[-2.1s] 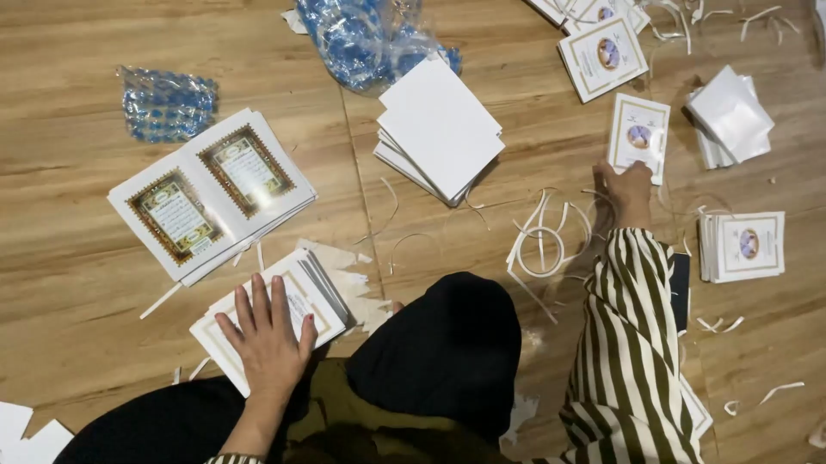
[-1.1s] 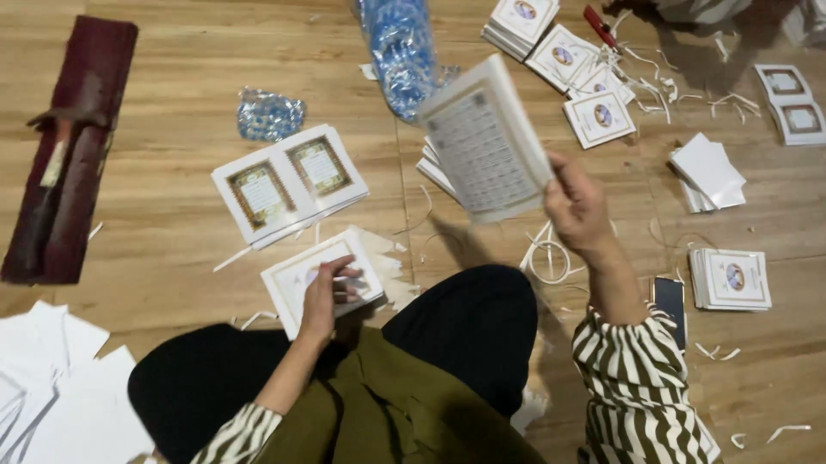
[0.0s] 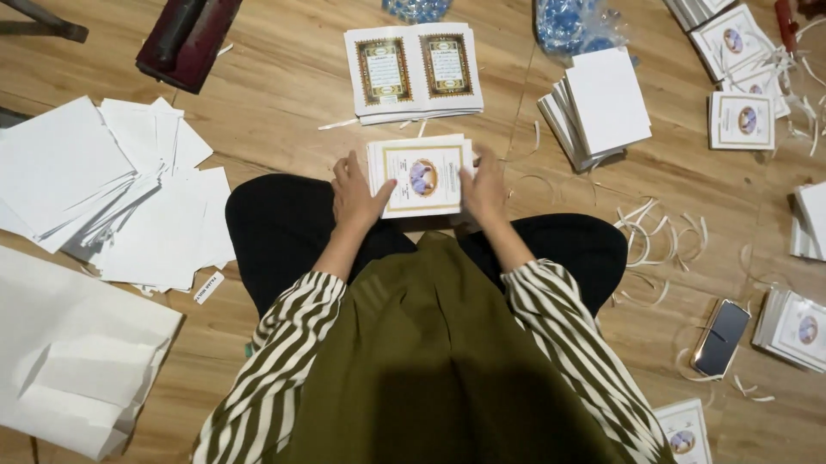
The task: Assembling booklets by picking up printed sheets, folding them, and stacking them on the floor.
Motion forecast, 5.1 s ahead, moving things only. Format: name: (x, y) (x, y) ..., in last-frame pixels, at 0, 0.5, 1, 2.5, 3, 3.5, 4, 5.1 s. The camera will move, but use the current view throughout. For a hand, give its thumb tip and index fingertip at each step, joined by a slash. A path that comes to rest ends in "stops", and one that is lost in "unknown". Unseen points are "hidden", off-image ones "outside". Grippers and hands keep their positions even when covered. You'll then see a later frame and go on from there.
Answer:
white booklet with gold border and oval portrait: (421, 178) (412, 169) (391, 184) (391, 184) (391, 184) (391, 184) (391, 184) hidden
white booklet with gold border and oval portrait: (742, 121) (742, 121) (742, 121) (759, 127) (745, 109) (738, 121) (730, 78) (426, 171)
stack of white gold-bordered booklets: (418, 180) (409, 177) (393, 190) (393, 190) (393, 190) (393, 190) (393, 190) (426, 171)
left hand: (392, 181)/(352, 154) (389, 162)/(373, 151) (463, 147)/(455, 109) (468, 157)/(459, 119) (467, 156)/(456, 119) (464, 168)/(452, 130) (443, 181)/(424, 139) (397, 155)/(371, 139)
right hand: (462, 170)/(477, 148) (451, 163)/(467, 148) (676, 103)/(659, 108) (713, 158)/(714, 161) (726, 135)/(718, 147) (718, 147)/(717, 153) (778, 125)/(768, 120) (449, 186)/(476, 159)

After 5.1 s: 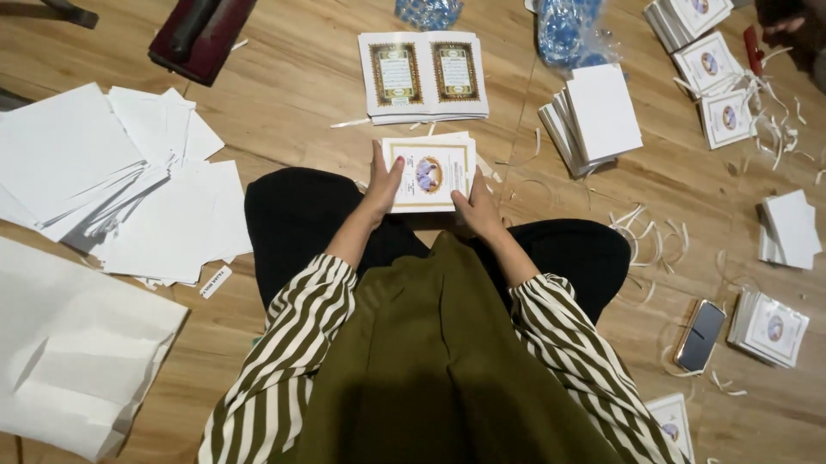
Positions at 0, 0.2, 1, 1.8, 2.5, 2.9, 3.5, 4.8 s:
white booklet with gold border and oval portrait: (429, 175) (434, 167) (444, 139) stops
stack of white gold-bordered booklets: (427, 177) (429, 173) (437, 148) (454, 119) stops
folded sheet with ornate printed frames: (422, 73) (422, 73) (422, 73) (422, 73) (425, 69) (400, 9) (426, 169) (461, 214)
left hand: (401, 158)/(375, 142) (391, 156)/(371, 153) (363, 141)/(368, 142) (368, 140)/(379, 142) (367, 146)/(381, 147) (348, 123)/(345, 117) (411, 167)/(403, 176) (459, 201)/(459, 188)
right hand: (451, 190)/(476, 167) (460, 177)/(475, 155) (515, 141)/(514, 136) (406, 125)/(413, 93) (396, 99)/(393, 92) (432, 48)/(427, 35) (488, 207)/(492, 196) (491, 203)/(488, 202)

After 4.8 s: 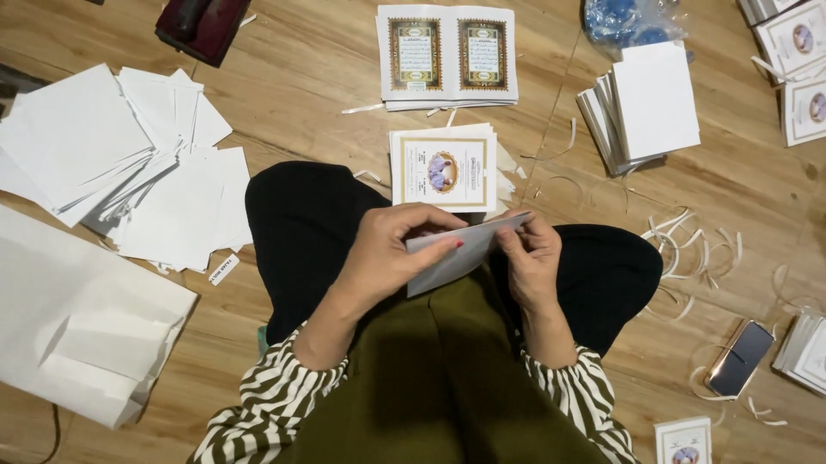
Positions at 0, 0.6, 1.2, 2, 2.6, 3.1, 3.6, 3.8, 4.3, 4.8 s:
folded sheet with ornate printed frames: (462, 250) (474, 247) (467, 254) (439, 221) (439, 216) (457, 221) (447, 210) (382, 175) (259, 128) (284, 145)
left hand: (457, 244)/(459, 229) (443, 241)/(441, 228) (454, 237)/(447, 237) (405, 194)/(399, 197) (405, 192)/(404, 203) (418, 204)/(420, 214) (339, 170)/(362, 168) (266, 157)/(297, 147) (230, 146)/(255, 133) (250, 154)/(279, 140)
right hand: (501, 230)/(500, 226) (527, 225)/(524, 224) (480, 227)/(478, 232) (533, 227)/(529, 233) (456, 243)/(476, 190) (487, 223)/(510, 181) (492, 210)/(502, 192) (501, 195)/(500, 179) (403, 140)/(398, 138) (398, 145)/(399, 147)

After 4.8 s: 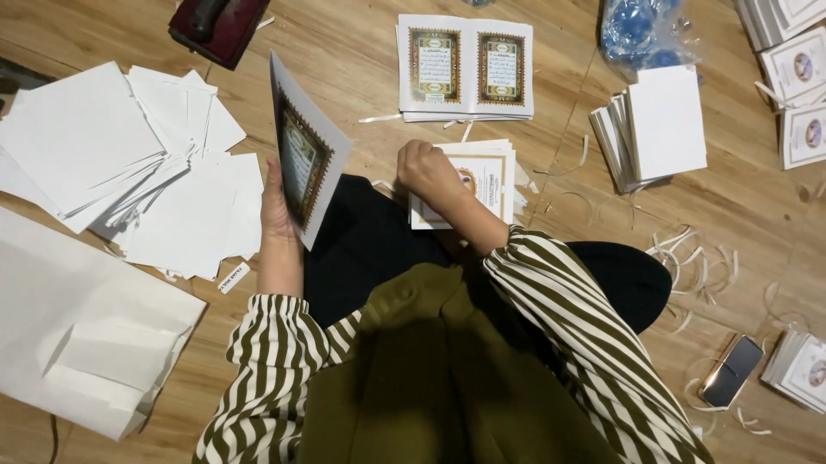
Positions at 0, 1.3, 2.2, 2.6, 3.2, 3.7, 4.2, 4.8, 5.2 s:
folded sheet with ornate printed frames: (306, 152) (319, 152) (325, 150) (330, 154) (330, 155) (332, 153) stops
right hand: (416, 153)/(416, 155) (429, 147)/(431, 141) (429, 150)/(429, 149) (434, 150)/(429, 152) (433, 150)/(437, 146) (433, 148)/(432, 150) (431, 160)/(437, 157) (428, 153)/(427, 151) (435, 156)/(439, 152)

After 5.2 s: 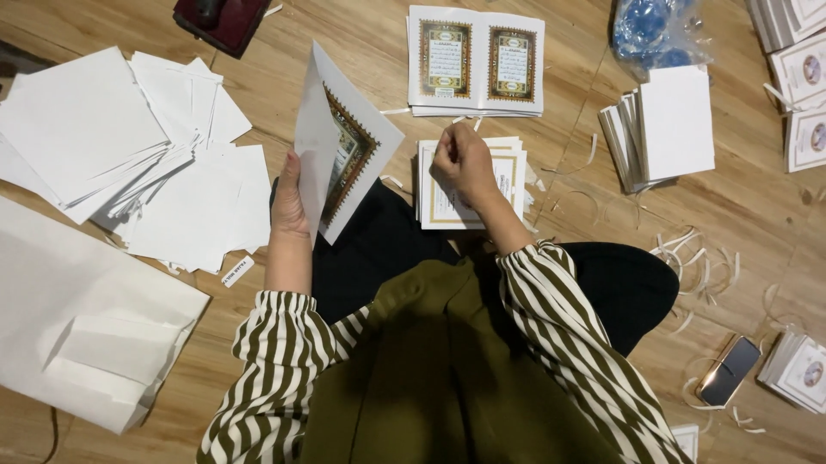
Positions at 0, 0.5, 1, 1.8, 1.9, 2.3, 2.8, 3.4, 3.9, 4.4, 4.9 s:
folded sheet with ornate printed frames: (342, 144) (340, 147) (339, 146) (341, 147) (344, 148) (341, 148) (339, 148) (337, 146) (339, 148) (343, 140) (478, 208)
left hand: (288, 152)/(305, 139) (289, 155)/(306, 143) (288, 152)/(304, 139) (290, 155)/(307, 145) (292, 155)/(307, 146) (289, 156)/(305, 145) (290, 156)/(305, 140) (288, 154)/(305, 143) (287, 153)/(303, 142) (297, 161)/(308, 138) (448, 178)/(443, 170)
right hand: (440, 148)/(445, 145) (428, 154)/(432, 152) (437, 151)/(442, 147) (429, 153)/(433, 151) (436, 155)/(440, 151) (432, 154)/(435, 151) (433, 149)/(432, 154) (433, 148)/(433, 149) (442, 147)/(446, 145) (707, 172)/(703, 169) (568, 196)/(536, 186)

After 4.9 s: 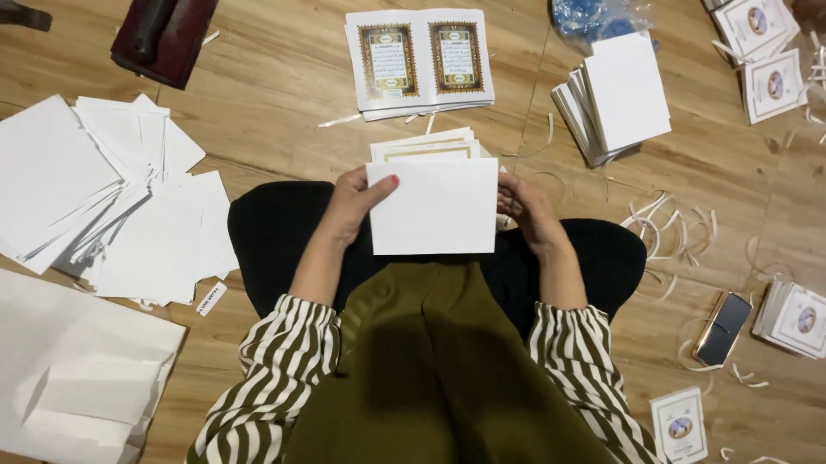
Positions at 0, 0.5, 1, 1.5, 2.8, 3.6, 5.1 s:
left hand: (396, 181)/(392, 173) (395, 183)/(387, 182) (386, 176)/(381, 181) stops
right hand: (523, 184)/(493, 175) (491, 177)/(493, 176) (482, 167)/(488, 171) stops

